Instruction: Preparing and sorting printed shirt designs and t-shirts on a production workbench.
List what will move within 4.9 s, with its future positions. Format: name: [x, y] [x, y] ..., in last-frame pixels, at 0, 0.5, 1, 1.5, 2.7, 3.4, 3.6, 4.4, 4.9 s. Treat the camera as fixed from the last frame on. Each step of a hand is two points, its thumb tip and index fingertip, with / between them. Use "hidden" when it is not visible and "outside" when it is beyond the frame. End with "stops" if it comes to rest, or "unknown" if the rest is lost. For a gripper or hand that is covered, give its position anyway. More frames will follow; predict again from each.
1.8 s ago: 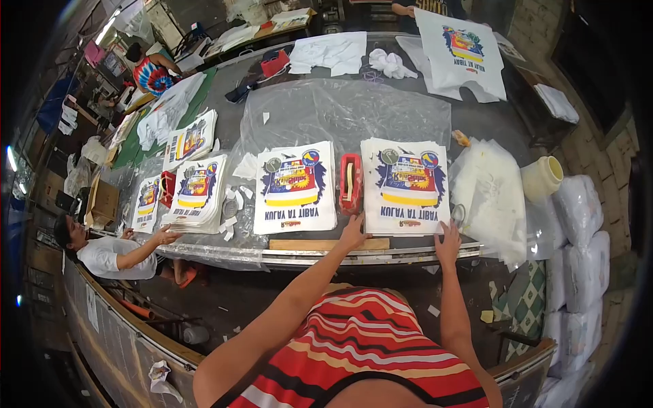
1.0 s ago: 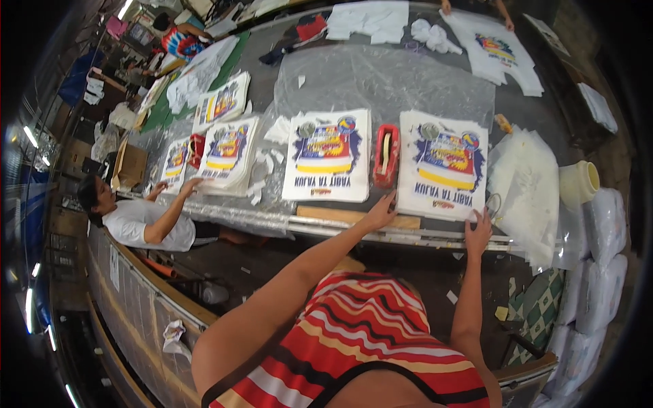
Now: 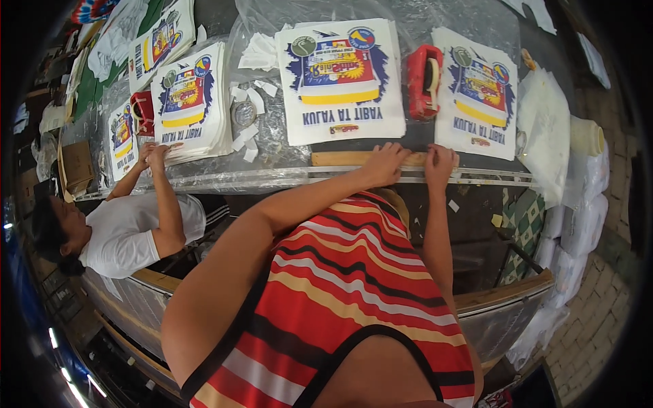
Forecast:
small paper logo label: hidden hidden hidden hidden [324, 142] [367, 146] [357, 130] [346, 129] [346, 130]
left hand: [401, 171]/[409, 150] [291, 59]/[294, 56] [263, 76]/[259, 66] [246, 58]/[234, 57] [327, 141]/[322, 147] [370, 151]/[359, 152] [347, 131]/[341, 131] [332, 127]/[323, 124] [331, 126]/[325, 123]
right hand: [433, 150]/[432, 147] [436, 153]/[436, 150] [436, 152]/[435, 148] [436, 143]/[436, 141] [415, 156]/[418, 152] [380, 144]/[382, 144] [372, 130]/[376, 135] [357, 130]/[371, 133] [360, 130]/[372, 131]

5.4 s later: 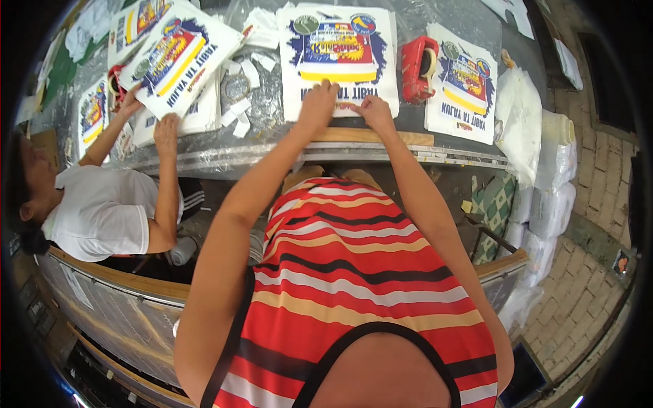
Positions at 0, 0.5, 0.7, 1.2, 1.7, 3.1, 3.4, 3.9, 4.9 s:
short piece of tape: hidden hidden hidden hidden hidden [422, 102] [393, 106] [356, 100] hidden
left hand: [333, 103]/[334, 92] [346, 131]/[340, 110] [349, 129]/[344, 108] [348, 126]/[343, 107] [346, 125]/[340, 106] [350, 131]/[344, 111] [350, 126]/[346, 105] [351, 129]/[341, 108] [351, 129]/[348, 109]
right hand: [351, 107]/[365, 111] [418, 90]/[420, 91] [416, 85]/[420, 86] [418, 80]/[418, 83] [422, 85]/[422, 84] [418, 109]/[421, 97] [393, 107]/[393, 108] [361, 109]/[361, 100] [427, 71]/[433, 74]

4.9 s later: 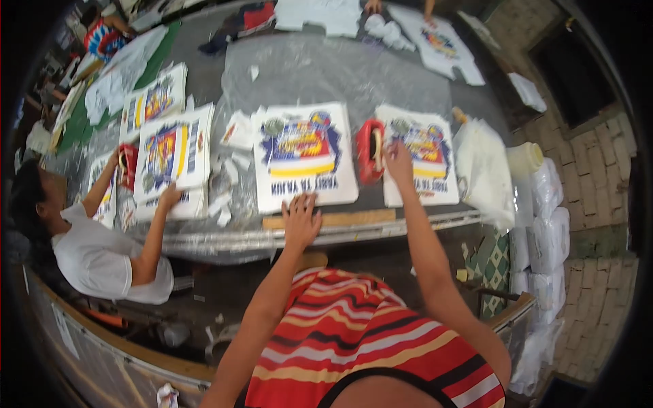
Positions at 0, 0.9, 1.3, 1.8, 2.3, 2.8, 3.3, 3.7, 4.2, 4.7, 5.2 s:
short piece of tape: hidden hidden hidden hidden hidden [377, 164] [378, 165] [379, 165] [387, 191] [295, 192] [289, 197]
right hand: [377, 149]/[384, 151] [376, 163]/[382, 158] [377, 168]/[386, 165] [377, 173]/[385, 166] [377, 162]/[377, 162] [377, 168]/[375, 171] [377, 170]/[376, 172] [378, 171]/[382, 173] [384, 189]/[388, 190] [296, 187]/[297, 184] [289, 200]/[293, 192]

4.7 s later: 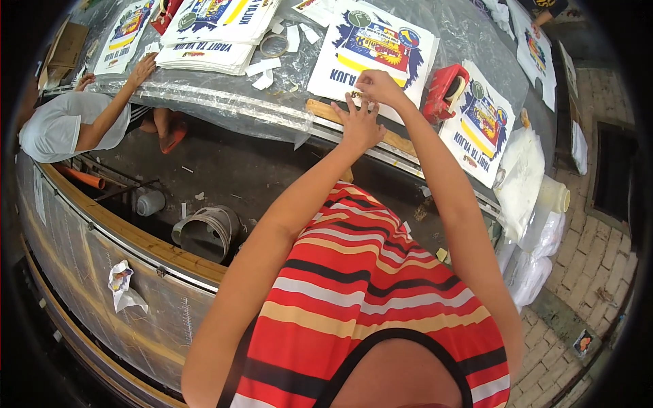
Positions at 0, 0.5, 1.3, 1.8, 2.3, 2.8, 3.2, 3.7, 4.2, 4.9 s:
white printed design sheet: [373, 58] [373, 58] [373, 58] [373, 58] [373, 58] [375, 60] [371, 52] [362, 70] [449, 109] [470, 123]
left hand: [382, 126]/[377, 103] [380, 133]/[374, 108] [371, 148]/[367, 115] [376, 142]/[373, 111] [332, 83]/[322, 62] [316, 74]/[308, 77] [306, 59]/[300, 65] [320, 81]/[319, 84] [414, 153]/[410, 147] [425, 138]/[420, 114]
right hand: [361, 85]/[362, 83] [343, 95]/[352, 89] [332, 99]/[342, 94] [393, 145]/[395, 150] [364, 171]/[366, 178] [362, 161]/[364, 168] [356, 169]/[359, 176] [389, 139]/[365, 135] [483, 148]/[481, 141] [496, 147]/[507, 146]

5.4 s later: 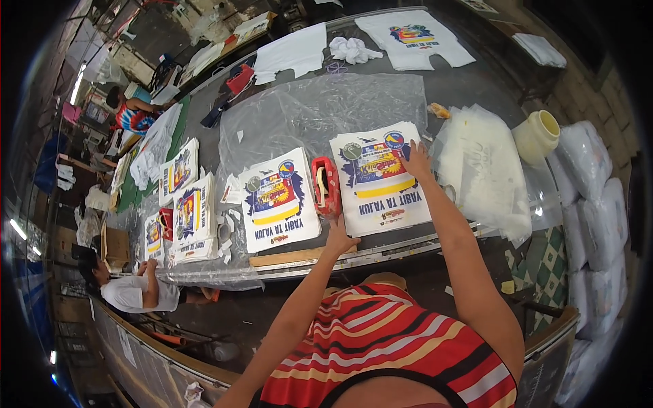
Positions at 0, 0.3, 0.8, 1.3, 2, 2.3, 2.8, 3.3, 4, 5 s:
left hand: [360, 241]/[340, 213] [361, 240]/[343, 214] [358, 236]/[346, 218] [354, 233]/[345, 216] [319, 302]/[327, 297] [315, 301]/[322, 298] [325, 310]/[331, 307] [310, 285]/[317, 282] [238, 196]/[234, 195] [238, 201]/[238, 202]
right hand: [401, 159]/[413, 140] [404, 162]/[415, 143] [415, 207]/[422, 188] [495, 313]/[504, 308] [420, 388]/[439, 392] [416, 388]/[432, 389] [417, 389]/[428, 388] [423, 326]/[442, 322] [297, 241]/[298, 228] [324, 223]/[331, 212]

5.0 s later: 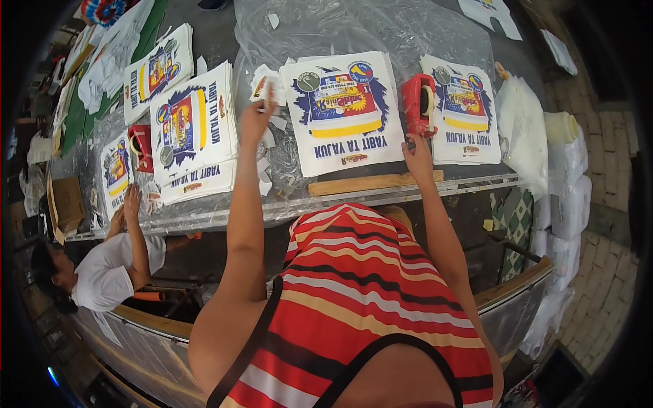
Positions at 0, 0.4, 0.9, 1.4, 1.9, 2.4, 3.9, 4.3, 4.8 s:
small paper logo label: [261, 90] [375, 162] [362, 158] [351, 153] [352, 159] stops
short piece of tape: hidden hidden hidden hidden hidden hidden [431, 122] [429, 125] [370, 158]
left hand: [277, 106]/[269, 107] [372, 169]/[365, 169] [349, 162]/[340, 164] [340, 157]/[330, 158] [339, 163]/[330, 157] [339, 165]/[330, 157] [364, 179]/[360, 157] stops
right hand: [401, 145]/[408, 134] [383, 158]/[382, 156] [378, 157]/[378, 160] [366, 149]/[370, 150] [367, 155]/[372, 155] [367, 156]/[371, 153] [429, 125]/[432, 123] [428, 134]/[438, 131] [375, 160]/[377, 160]

